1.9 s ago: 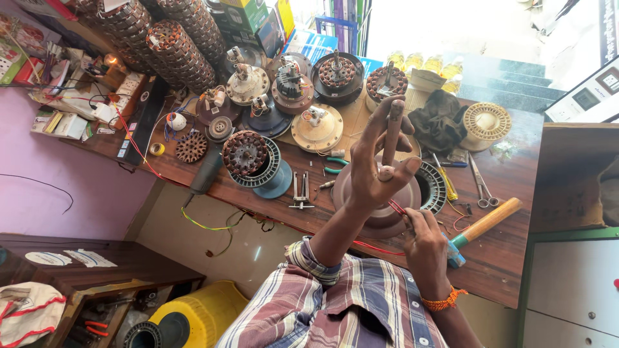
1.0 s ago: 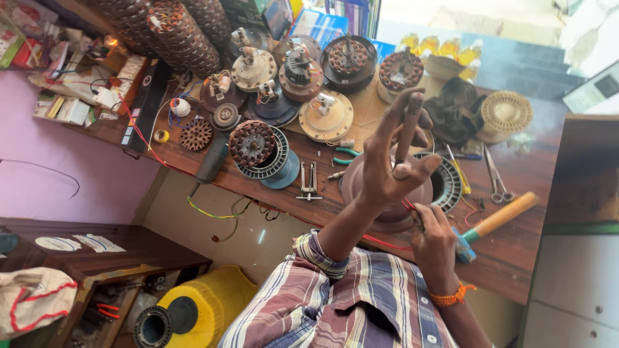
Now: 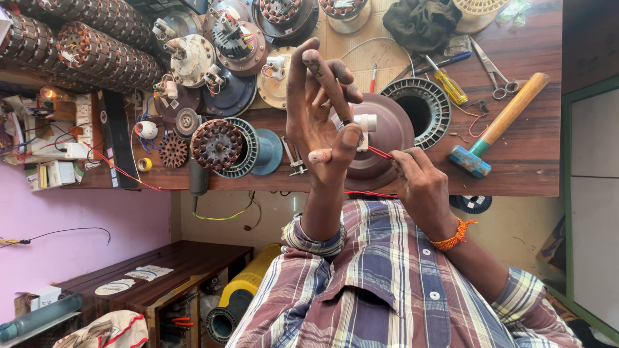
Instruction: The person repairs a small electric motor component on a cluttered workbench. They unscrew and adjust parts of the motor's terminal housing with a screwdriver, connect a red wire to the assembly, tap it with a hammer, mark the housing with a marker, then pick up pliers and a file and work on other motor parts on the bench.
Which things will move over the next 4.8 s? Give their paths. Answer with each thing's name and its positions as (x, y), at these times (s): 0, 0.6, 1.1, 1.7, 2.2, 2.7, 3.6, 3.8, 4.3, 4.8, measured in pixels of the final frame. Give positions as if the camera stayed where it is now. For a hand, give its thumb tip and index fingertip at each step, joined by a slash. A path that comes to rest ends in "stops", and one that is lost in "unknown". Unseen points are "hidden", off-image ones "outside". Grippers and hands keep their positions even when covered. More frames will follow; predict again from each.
pink-handled pliers: (340, 104) (348, 100) (367, 98) (390, 84) (400, 73) (425, 58) (419, 43) (418, 49) (392, 51) (339, 128)
red test lead wire: (385, 156) (387, 154) (398, 154) (419, 146) (476, 160) (472, 166) (495, 164) (498, 164) (527, 146) (471, 185)
left hand: (353, 125)/(308, 50) (359, 122)/(315, 43) (375, 121)/(332, 39) (420, 110)/(377, 20) (405, 95)/(379, 10) (437, 76)/outside (408, 56)/outside (401, 63)/(375, 10) (303, 72)/(333, 21) (300, 99)/(292, 120)
right hand: (395, 165)/(393, 152) (398, 167)/(397, 151) (411, 167)/(408, 152) (427, 156)/(424, 144) (479, 163)/(474, 158) (472, 170)/(472, 165) (503, 160)/(495, 157) (506, 161)/(498, 157) (530, 150)/(522, 149) (505, 149)/(499, 151)

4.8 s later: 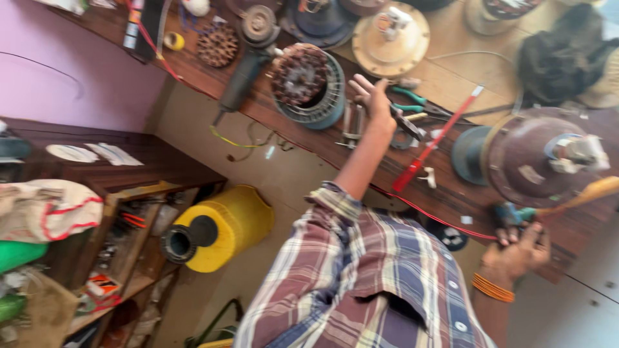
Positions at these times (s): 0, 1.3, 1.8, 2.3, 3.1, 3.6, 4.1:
pink-handled pliers: (399, 120) (372, 98) stops
left hand: (382, 69)/(354, 83) (188, 29)/(186, 24) outside outside (279, 154)/(286, 152) (435, 204)/(438, 208) (332, 103)/(337, 98)

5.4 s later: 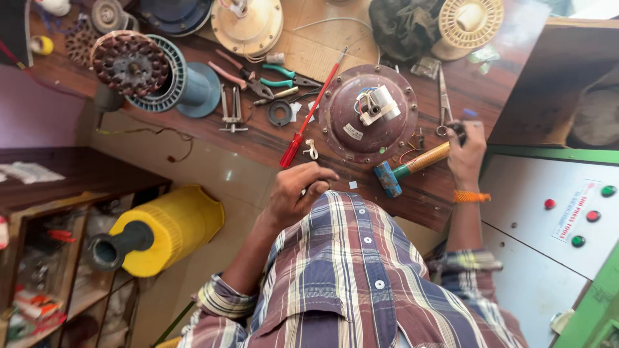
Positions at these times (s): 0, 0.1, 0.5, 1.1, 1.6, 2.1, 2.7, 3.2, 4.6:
marker pen with blue end: (462, 124) (492, 147) (369, 209) (413, 226) (411, 175) (401, 167) (402, 166) (407, 164) (411, 161)
blue marker cap: hidden (452, 147) (339, 195) (187, 74) (299, 125) (306, 151) (300, 146) (300, 141) (284, 111)
left hand: (332, 184)/(334, 177) (335, 180)/(340, 171) (333, 205)/(328, 188) (191, 82)/(200, 72) (308, 138)/(302, 134) (302, 136)/(305, 149) (293, 130)/(301, 146) (290, 122)/(300, 144) (284, 90)/(284, 118)
right hand: (452, 130)/(455, 124) (457, 145)/(460, 144) (344, 207)/(347, 191) (403, 226)/(415, 206) (383, 153)/(392, 150) (373, 147)/(379, 147) (374, 146)/(380, 146) (378, 144)/(383, 145) (379, 146)/(384, 145)

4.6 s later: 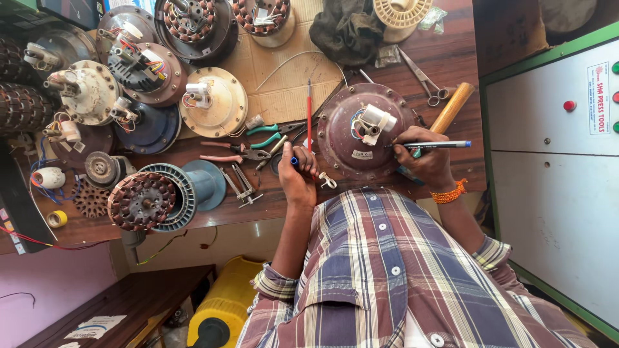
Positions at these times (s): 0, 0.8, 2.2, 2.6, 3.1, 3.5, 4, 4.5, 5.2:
marker pen with blue end: (431, 144) (431, 143) (435, 131) (450, 134) (406, 170) (409, 175) (405, 159) (301, 129) (274, 178)
blue marker cap: (294, 161) (288, 161) (289, 158) (283, 154) (339, 163) (357, 177) (367, 169) (293, 152) (276, 193)
left hand: (284, 144)/(297, 168) (278, 144)/(291, 167) (279, 142)/(292, 165) (268, 147)/(292, 160) (340, 166)/(344, 160) (355, 179)/(358, 171) (361, 174)/(365, 166) (289, 155)/(294, 152) (268, 196)/(281, 191)
right hand: (394, 146)/(397, 143) (395, 141)/(398, 138) (401, 128)/(403, 124) (409, 131)/(413, 128) (382, 169)/(377, 160) (377, 183)/(383, 170) (368, 178)/(374, 160) (375, 111)/(366, 93) (372, 101)/(391, 97)

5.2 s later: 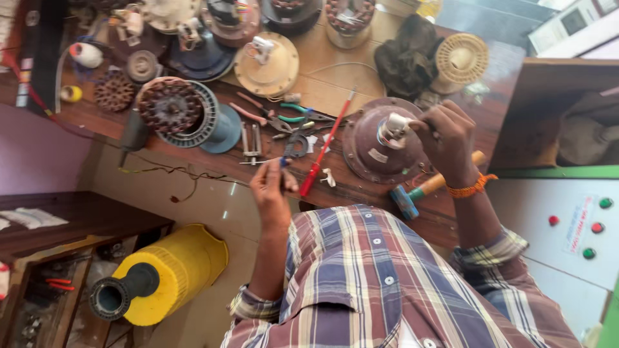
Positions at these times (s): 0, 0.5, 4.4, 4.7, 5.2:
marker pen with blue end: (289, 150) (288, 149) hidden hidden (266, 162)
blue marker cap: (283, 163) (280, 174) hidden hidden (256, 188)
left hand: (276, 162)/(288, 165) (270, 174)/(285, 175) unknown
right hand: (406, 124)/(424, 128) (383, 121)/(402, 126) outside outside (383, 195)/(384, 191)

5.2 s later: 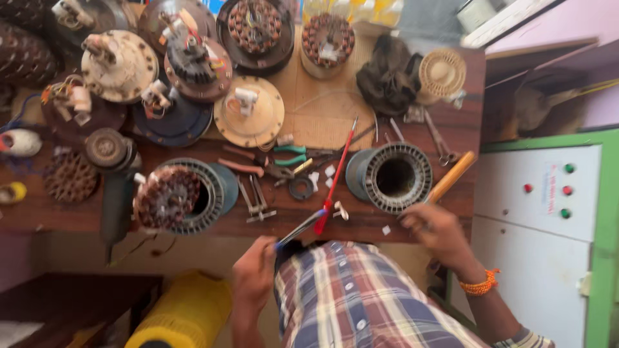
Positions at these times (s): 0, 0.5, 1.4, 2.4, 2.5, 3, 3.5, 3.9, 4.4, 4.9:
pink-handled pliers: (261, 164) (261, 164) (261, 164) (261, 164) (261, 164) (301, 167) (269, 247) (269, 237) (261, 248) (257, 258)
marker pen with blue end: (301, 228) (314, 212) (301, 180) hidden hidden (221, 161) (221, 161) (221, 161) (221, 161) hidden
blue marker cap: (280, 245) (304, 219) (297, 188) hidden hidden hidden hidden hidden hidden hidden
metal bearing puller: (253, 197) (253, 197) (253, 197) (253, 197) (253, 197) (271, 202) (257, 238) (248, 238) (249, 241) (237, 254)
teal-handled cutting pliers: (302, 154) (302, 154) (302, 154) (302, 154) (302, 154) (302, 154) (302, 154) (304, 178) (268, 248) (265, 260)
long red screwdriver: (336, 180) (336, 180) (336, 180) (336, 180) (336, 180) (336, 180) (336, 180) (336, 180) (340, 175) (329, 201)
left hand: (266, 249)/(268, 246) (297, 209)/(304, 209) (300, 189)/(290, 181) (278, 185)/(241, 166) (279, 186)/(243, 163) (270, 197)/(265, 174) (272, 246)/(270, 212) (266, 243)/(260, 210) (260, 251)/(274, 225) (264, 265)/(264, 229)
right hand: (410, 221)/(408, 215) (419, 229)/(416, 227) (439, 233)/(434, 232) (267, 165)/(261, 142) (271, 172)/(264, 145) (316, 190)/(315, 182) (311, 161)/(308, 145) (315, 193)/(312, 188) (334, 181)/(344, 167) (332, 225)/(323, 203)

